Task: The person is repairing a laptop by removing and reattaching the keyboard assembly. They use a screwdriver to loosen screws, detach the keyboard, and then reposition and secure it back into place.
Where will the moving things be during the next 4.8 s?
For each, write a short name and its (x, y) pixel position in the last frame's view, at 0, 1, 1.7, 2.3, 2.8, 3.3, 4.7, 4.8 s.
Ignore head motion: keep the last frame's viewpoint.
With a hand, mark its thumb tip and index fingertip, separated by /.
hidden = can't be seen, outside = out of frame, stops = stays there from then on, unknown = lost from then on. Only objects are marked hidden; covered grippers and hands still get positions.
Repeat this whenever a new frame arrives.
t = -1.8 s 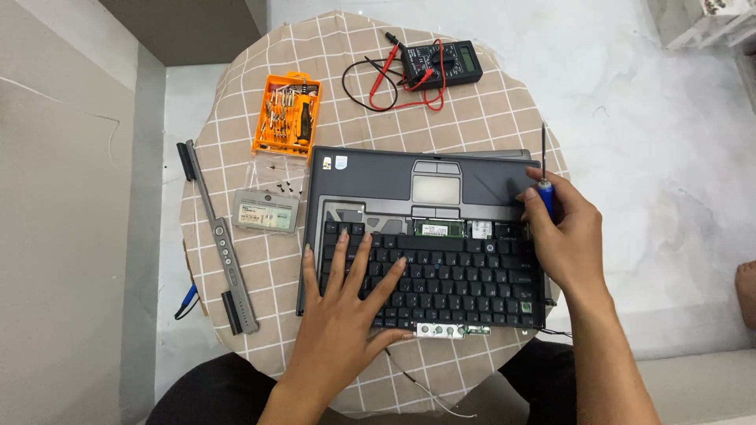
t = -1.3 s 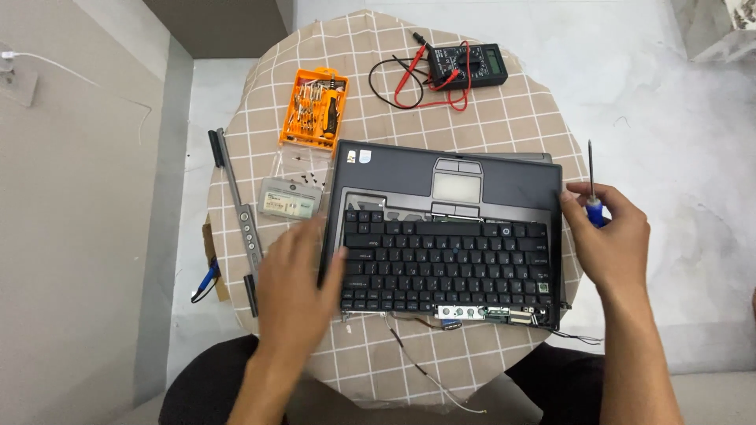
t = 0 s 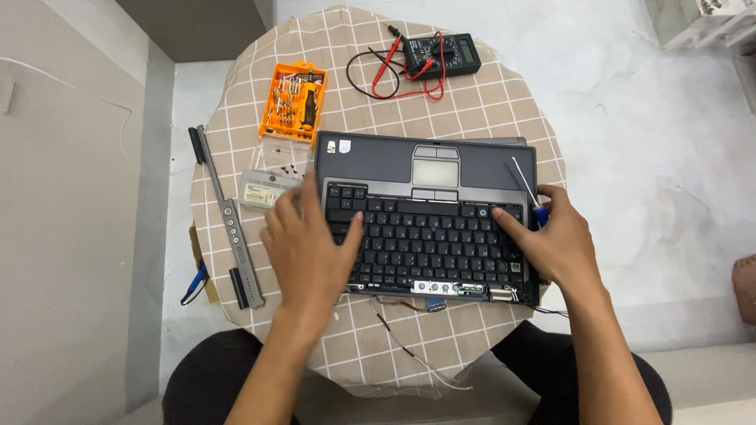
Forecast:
black laptop keyboard: (424, 241) (422, 241) (423, 240) (424, 240) (424, 238) (424, 240) (431, 218) (435, 211)
blue-handled screwdriver: (535, 205) (529, 171) (528, 170) (529, 170) (549, 193) (557, 213) (603, 222) (615, 213)
left hand: (358, 214)/(309, 175) (425, 238)/(401, 186) (340, 188)/(310, 167) (329, 178)/(310, 183) (361, 198)/(311, 174) (342, 225)/(305, 218) (294, 211)/(319, 196) (293, 202)/(314, 192)
right hand: (495, 212)/(541, 192) (460, 206)/(531, 165) (464, 207)/(535, 168) (466, 200)/(534, 170) (515, 210)/(543, 183) (524, 215)/(539, 220) (566, 217)/(551, 210) (583, 201)/(557, 202)

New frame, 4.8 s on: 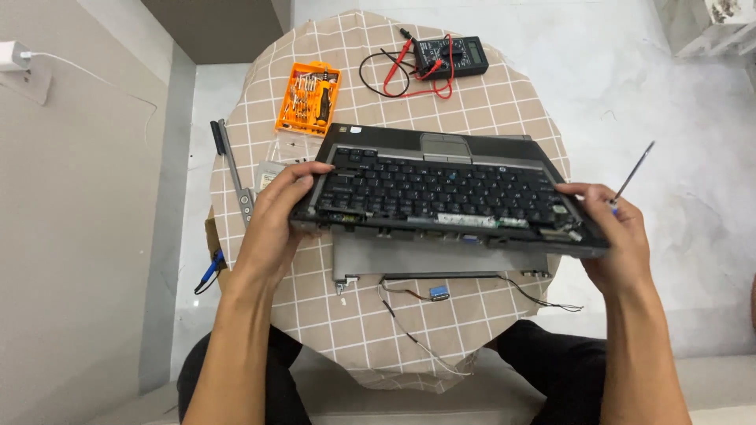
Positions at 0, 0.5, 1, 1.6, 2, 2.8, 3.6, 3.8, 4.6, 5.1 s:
dark grey laptop base: (443, 189) (447, 186) (437, 191) (427, 208) (403, 283) (400, 270) (393, 263) (395, 265) (392, 263) (400, 263)
black laptop keyboard: (442, 191) (443, 172) (434, 175) (424, 194) (394, 267) (392, 246) (385, 253) (389, 254) (384, 252) (395, 260)
blue-handled screwdriver: (617, 198) (613, 204) (521, 130) (479, 130) stops
left hand: (310, 179)/(329, 171) (291, 206)/(302, 164) (263, 218)/(289, 172) (260, 240)/(279, 197) (234, 304)/(271, 250) (355, 291)/(304, 226) (376, 294)/(355, 301) (381, 297)/(361, 299) (377, 300)/(354, 305) (377, 309)/(363, 297)
right hand: (586, 188)/(561, 190) (617, 172)/(569, 171) (516, 138)/(510, 107) (534, 133)/(493, 140) (434, 283)/(487, 315) (431, 278)/(429, 262) (427, 290)/(422, 256) (428, 295)/(427, 260) (427, 297)/(425, 267) (420, 311)/(421, 271)

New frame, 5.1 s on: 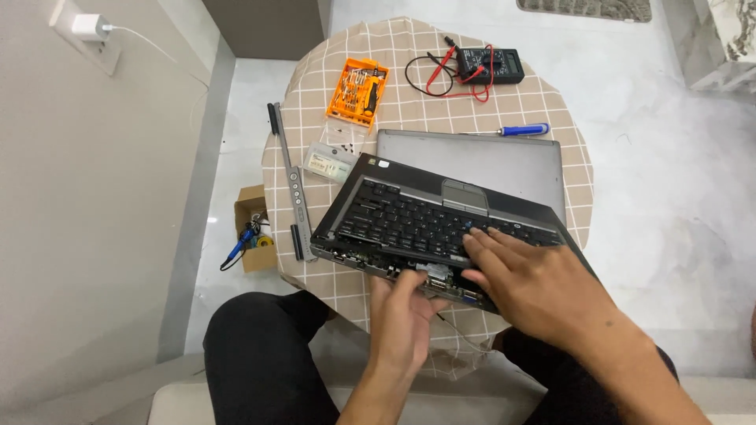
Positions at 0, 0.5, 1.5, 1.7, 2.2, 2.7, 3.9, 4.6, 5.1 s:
dark grey laptop base: (449, 234) (441, 236) (432, 216) (435, 216) (437, 220) (431, 227) (482, 277) (536, 286) (537, 311)
black laptop keyboard: (444, 231) (435, 248) (448, 241) (448, 239) (441, 248) (478, 234) (514, 265) (562, 268) (579, 296)
silver optical drive: hidden hidden hidden hidden hidden hidden hidden (542, 326) (559, 347)
left hand: (424, 275)/(409, 265) (419, 287)/(403, 254) (461, 286)/(403, 236) (423, 289)/(407, 234) (469, 304)/(443, 259) (513, 307)/(506, 278) (415, 221)/(376, 186) (447, 255)/(400, 224) (440, 260)/(399, 235)
right hand: (466, 276)/(469, 241) (445, 313)/(443, 260) (368, 302)/(360, 227) (353, 304)/(349, 227) (403, 208)/(404, 143) (373, 228)/(376, 144) (491, 324)/(442, 222) (638, 364)/(602, 304) (692, 399)/(668, 382)

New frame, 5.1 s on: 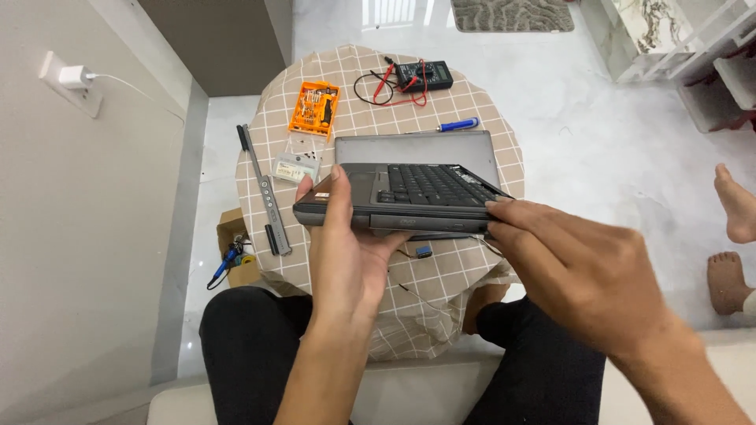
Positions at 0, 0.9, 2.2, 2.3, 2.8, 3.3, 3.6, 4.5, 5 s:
dark grey laptop base: (408, 201) (375, 231) (331, 236) (334, 240) (344, 257) (333, 241) (336, 251) (331, 253) (346, 201)
black laptop keyboard: (431, 185) (402, 228) (348, 252) (352, 255) (362, 271) (353, 252) (354, 262) (351, 264) (372, 199)
silver optical drive: (425, 223) (595, 94) (360, 56) (361, 58) (359, 82) (359, 104) (354, 106) stops
black multimeter with leads: (424, 76) (424, 76) (424, 76) (424, 76) (424, 76) (424, 76) (424, 76) (434, 90) (436, 89)
left hand: (337, 174)/(319, 173) (323, 256)/(289, 218) (256, 244)/(255, 231) (258, 269)/(254, 253) (252, 279)/(258, 296) (254, 281)/(252, 265) (244, 262)/(241, 254) (253, 256)/(266, 267) (269, 168)/(310, 178)
right hand: (503, 236)/(492, 231) (645, 146)/(698, 90) (425, 53)/(414, 55) (414, 43)/(402, 45) (387, 42)/(382, 47) (384, 69)/(391, 77) (384, 80)/(393, 79) (412, 92)/(433, 88) (424, 230)/(415, 195)

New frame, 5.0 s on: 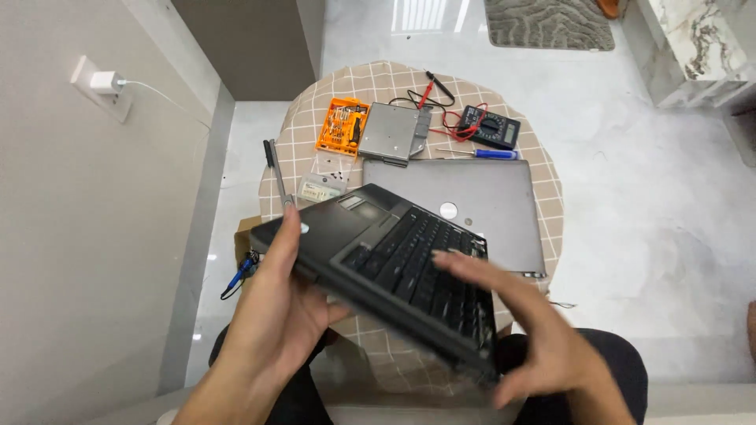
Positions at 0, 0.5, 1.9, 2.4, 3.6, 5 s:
dark grey laptop base: (390, 266) (428, 288) (504, 175) (449, 212) (457, 289) (452, 275)
black laptop keyboard: (419, 266) (455, 275) hidden hidden (399, 276) (397, 260)
left hand: (309, 227)/(349, 233) (301, 266)/(362, 232) (390, 160)/(378, 122) (390, 411)/(352, 295) (362, 363)/(402, 302) (358, 338)/(421, 288)
right hand: (475, 304)/(464, 257) (503, 324)/(478, 290) (596, 191)/(592, 154) (549, 219)/(527, 211) (597, 325)/(588, 214) (578, 288)/(546, 270)

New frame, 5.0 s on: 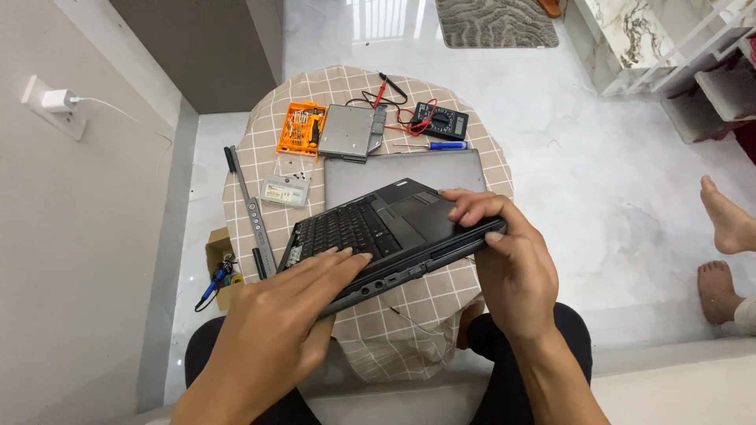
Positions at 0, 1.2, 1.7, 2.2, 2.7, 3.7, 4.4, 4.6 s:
dark grey laptop base: (390, 242) (377, 252) (375, 251) (374, 253) (368, 258) (357, 235) (365, 237) (364, 224)
black laptop keyboard: (340, 233) (332, 240) (333, 240) (340, 243) (334, 249) (320, 226) (333, 219) hidden
black plastic slot card: (456, 248) (452, 265) (453, 273) (464, 299) (436, 149) (341, 137) stops
left hand: (313, 310)/(364, 256) (298, 313)/(358, 266) (309, 307)/(366, 267) (314, 314)/(368, 276) (302, 334)/(360, 297) (291, 308)/(335, 255) (316, 261)/(274, 224) (314, 245)/(266, 210)
right hand: (494, 240)/(469, 229) (488, 270)/(484, 245) (462, 284)/(467, 267) (470, 313)/(482, 302) (460, 145)/(477, 133) (467, 162)/(447, 172) (434, 241)/(451, 206) (428, 231)/(453, 187)

